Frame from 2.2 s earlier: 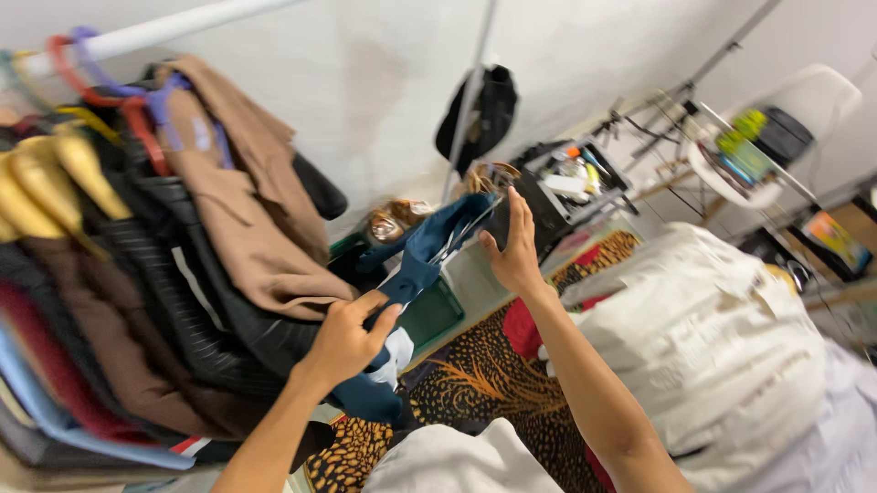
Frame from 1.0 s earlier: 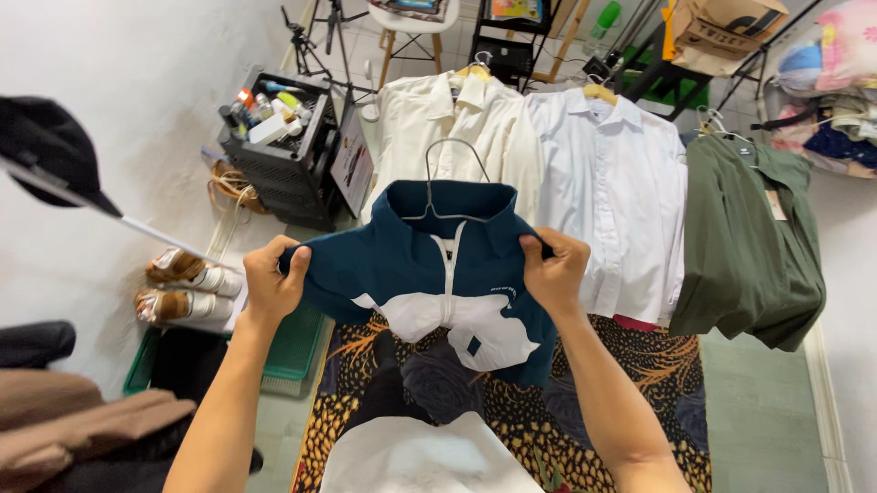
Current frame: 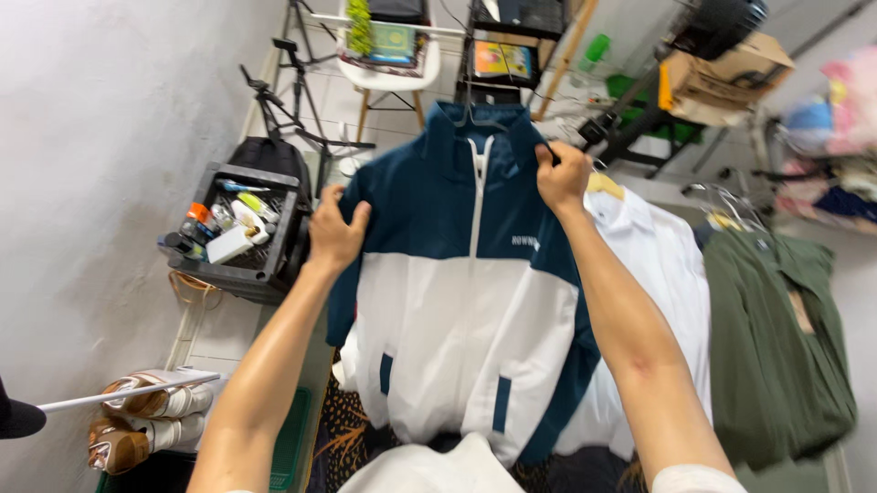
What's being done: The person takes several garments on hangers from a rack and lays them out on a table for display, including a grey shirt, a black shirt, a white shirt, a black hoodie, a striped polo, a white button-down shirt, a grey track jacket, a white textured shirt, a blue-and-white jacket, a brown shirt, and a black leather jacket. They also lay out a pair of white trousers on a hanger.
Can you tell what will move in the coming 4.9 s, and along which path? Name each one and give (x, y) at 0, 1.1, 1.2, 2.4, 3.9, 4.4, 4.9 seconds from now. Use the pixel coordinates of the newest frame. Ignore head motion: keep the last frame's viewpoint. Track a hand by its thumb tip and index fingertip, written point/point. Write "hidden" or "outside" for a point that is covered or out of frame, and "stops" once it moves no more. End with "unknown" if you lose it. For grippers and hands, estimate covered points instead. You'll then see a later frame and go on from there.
left hand: (365, 203)/(340, 186) (448, 272)/(429, 242) (447, 278)/(427, 249) outside outside outside outside
right hand: (537, 145)/(545, 156) (488, 198)/(493, 179) (472, 212)/(477, 188) outside outside outside outside

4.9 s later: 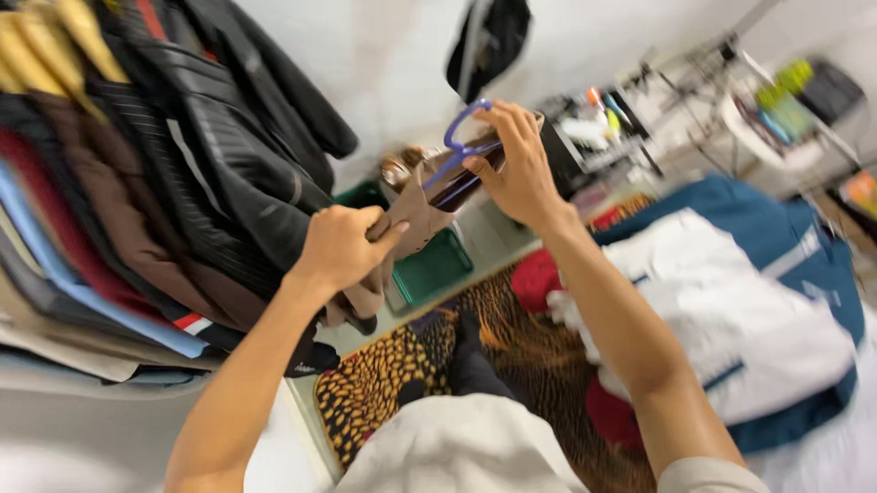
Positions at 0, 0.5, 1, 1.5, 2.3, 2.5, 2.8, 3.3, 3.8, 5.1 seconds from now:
brown shirt on purple hanger: (411, 226) (537, 375) outside outside outside outside outside outside outside outside
left hand: (405, 226)/(374, 234) (503, 342)/(472, 319) outside outside outside outside outside outside outside outside/(659, 490)
right hand: (470, 158)/(481, 122) (648, 404)/(641, 389) outside outside outside outside outside outside outside outside

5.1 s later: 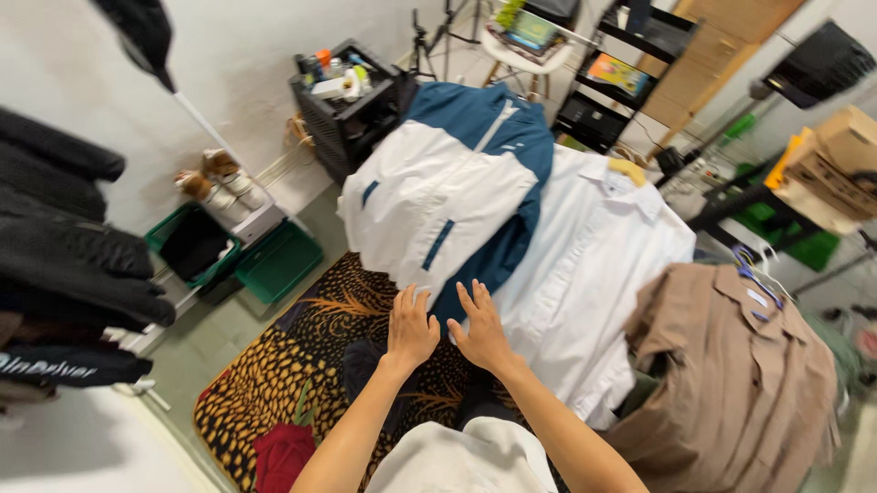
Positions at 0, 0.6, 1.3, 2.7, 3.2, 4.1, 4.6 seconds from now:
black leather jacket on red hanger: (68, 233) (68, 233) (68, 233) (53, 125) (120, 155) (256, 249) (341, 373)
left hand: (431, 318)/(425, 292) (292, 300)/(268, 291) (63, 185)/(4, 182) outside outside (35, 186)/(41, 184) (192, 300)/(202, 278)
right hand: (450, 323)/(459, 284) (315, 292)/(302, 257) (144, 195)/(119, 166) outside outside (272, 207)/(266, 200) (403, 423)/(401, 429)

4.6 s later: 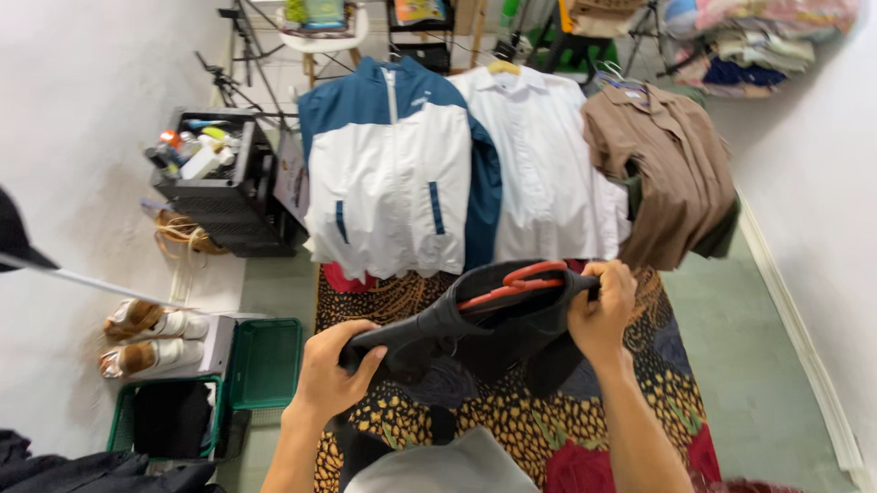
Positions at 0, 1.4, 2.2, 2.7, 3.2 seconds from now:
black leather jacket on red hanger: (473, 336) (551, 103) (525, 165) stops
left hand: (384, 346)/(373, 327) (480, 81)/(464, 86) (470, 125)/(441, 129) (479, 141)/(460, 122) (484, 161)/(468, 140)
right hand: (580, 279)/(586, 279) outside (535, 105)/(540, 101) (530, 102)/(537, 99) (508, 134)/(512, 120)

